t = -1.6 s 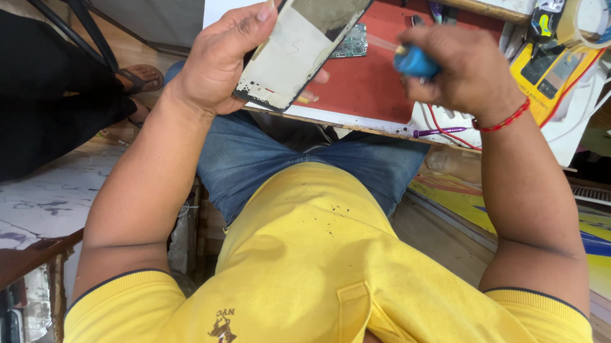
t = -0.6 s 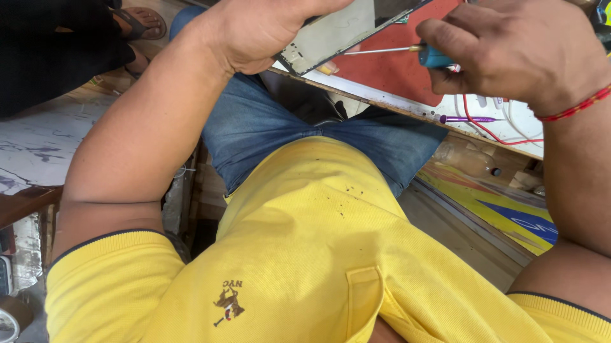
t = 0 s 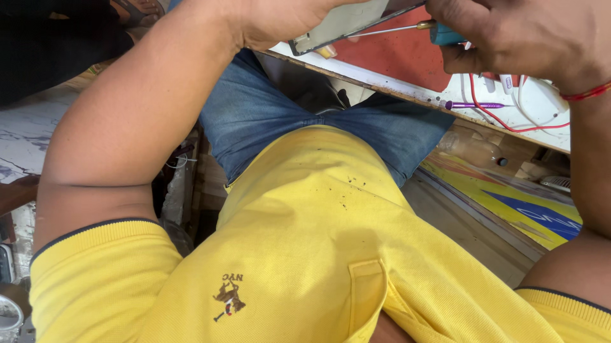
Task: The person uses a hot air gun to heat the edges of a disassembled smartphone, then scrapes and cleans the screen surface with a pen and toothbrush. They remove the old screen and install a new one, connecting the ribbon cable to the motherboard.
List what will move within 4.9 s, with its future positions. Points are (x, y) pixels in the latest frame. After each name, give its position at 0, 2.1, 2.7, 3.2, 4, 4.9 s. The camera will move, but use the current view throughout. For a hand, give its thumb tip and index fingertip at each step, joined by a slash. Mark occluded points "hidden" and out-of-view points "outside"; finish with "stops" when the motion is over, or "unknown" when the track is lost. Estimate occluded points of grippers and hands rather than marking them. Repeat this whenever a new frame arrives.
smartphone frame with silver backing: (348, 19) hidden (346, 1) outside outside outside
blue rotary glue remover tool: (446, 33) (423, 52) (448, 35) (449, 31) (476, 26) (535, 45)
right hand: (445, 48)/(436, 6) (426, 60)/(426, 23) (444, 40)/(454, 11) (448, 41)/(447, 2) (446, 40)/(479, 1) outside

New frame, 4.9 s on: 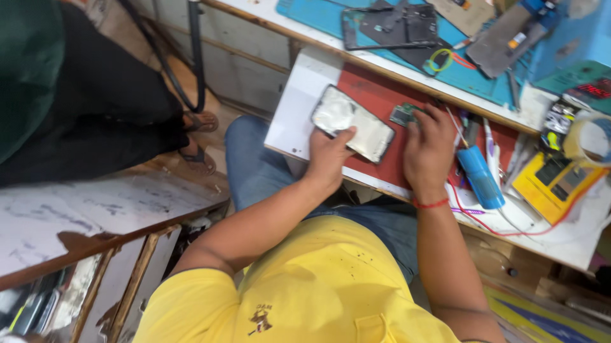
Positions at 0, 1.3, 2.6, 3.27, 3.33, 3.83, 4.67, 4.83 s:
smartphone frame with silver backing: (353, 124) (381, 144) (391, 157) (398, 150) stops
black pen-like tweezers: hidden hidden hidden hidden hidden hidden (431, 171) (409, 161)
left hand: (353, 129)/(350, 113) (354, 144)/(348, 113) (358, 172)/(354, 125) (360, 173)/(359, 126) (361, 172)/(361, 126) (365, 169)/(368, 123) (364, 168)/(361, 119) (360, 169)/(351, 124)
right hand: (407, 126)/(414, 111) (401, 150)/(403, 129) (466, 206)/(469, 205) unknown

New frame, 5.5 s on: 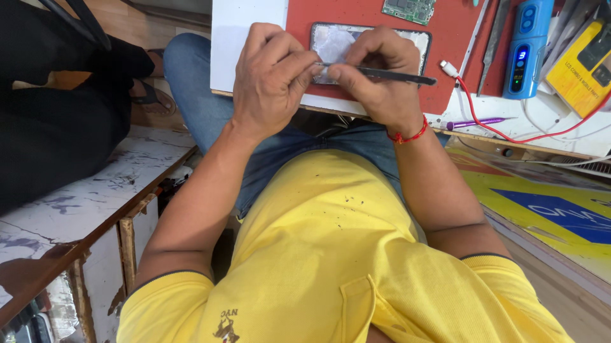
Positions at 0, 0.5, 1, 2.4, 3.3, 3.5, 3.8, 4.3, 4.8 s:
black pen-like tweezers: (382, 73) (379, 49) (377, 58) (374, 42) (376, 40) (379, 40) (375, 38) (372, 47) (371, 49)
left hand: (322, 67)/(315, 58) (321, 76)/(312, 37) (321, 80)/(314, 39) (321, 73)/(310, 40) stops
right hand: (335, 65)/(353, 64) (339, 29)/(352, 33) (337, 30)/(351, 39) (331, 29)/(337, 31) (331, 25)/(338, 31) (331, 26)/(338, 32) (329, 24)/(337, 30) (328, 26)/(339, 33) (326, 30)/(338, 37)

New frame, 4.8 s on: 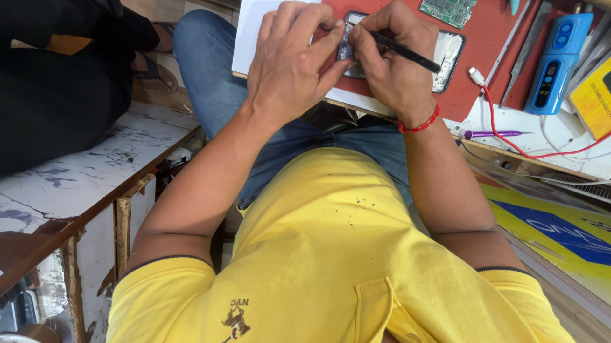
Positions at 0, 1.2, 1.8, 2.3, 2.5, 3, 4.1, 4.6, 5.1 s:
black pen-like tweezers: (399, 49) (404, 52) (457, 74) (481, 91) (482, 107) (489, 84) (478, 79) (477, 88) (496, 115)
left hand: (342, 65)/(339, 32) (357, 82)/(354, 11) (360, 91)/(371, 24) (358, 94)/(368, 27) (363, 96)/(369, 29) (359, 94)/(370, 27) (359, 94)/(368, 29) (367, 90)/(374, 28) unknown
right hand: (356, 24)/(367, 33) (370, 20)/(381, 28) (428, 35)/(435, 47) (463, 50)/(468, 64) (461, 68)/(465, 79) (459, 47)/(461, 55) (454, 40)/(459, 51) (465, 50)/(470, 60) (463, 94)/(464, 105)

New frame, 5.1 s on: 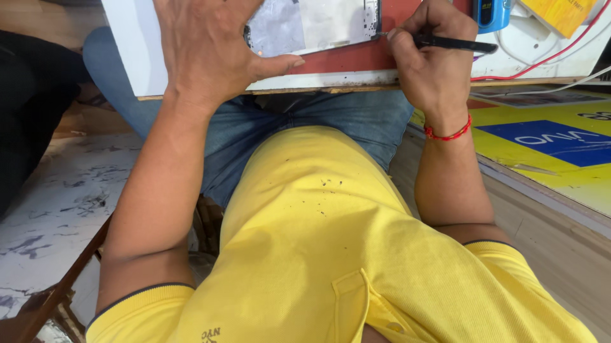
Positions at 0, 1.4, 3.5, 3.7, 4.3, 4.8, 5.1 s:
smartphone frame with silver backing: hidden (309, 20) (301, 10) (299, 12) (298, 11) (307, 11) (304, 5)
black pen-like tweezers: (444, 42) (421, 21) hidden hidden hidden hidden hidden
white and purple toothbrush: hidden hidden hidden hidden hidden (474, 29) (318, 70)
right hand: (403, 29)/(407, 41) outside/(397, 13) (425, 9)/(434, 1) (458, 1)/outside unknown

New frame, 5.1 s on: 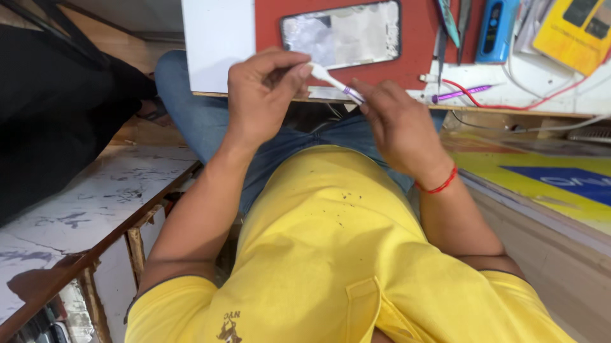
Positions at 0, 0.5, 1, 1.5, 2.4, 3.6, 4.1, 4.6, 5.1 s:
smartphone frame with silver backing: (341, 36) (349, 40) (345, 48) (342, 46) (343, 54) (331, 61) (333, 56) (336, 52) (345, 58)
white and purple toothbrush: (347, 91) (331, 38) (405, 34) (395, 55) hidden (348, 76) (349, 60) (350, 43) (407, 55)
left hand: (306, 65)/(309, 55) (315, 80)/(302, 65) (308, 93)/(298, 78) (306, 90)/(294, 78) (302, 91)/(291, 47) (304, 91)/(286, 52) unknown
right hand: (366, 111)/(356, 87) (367, 81)/(341, 52) (409, 57)/(397, 33) (420, 100)/(400, 70) (460, 71)/(439, 61) (403, 79)/(382, 67) (369, 62)/(357, 56) (369, 73)/(343, 58) (415, 87)/(402, 67)

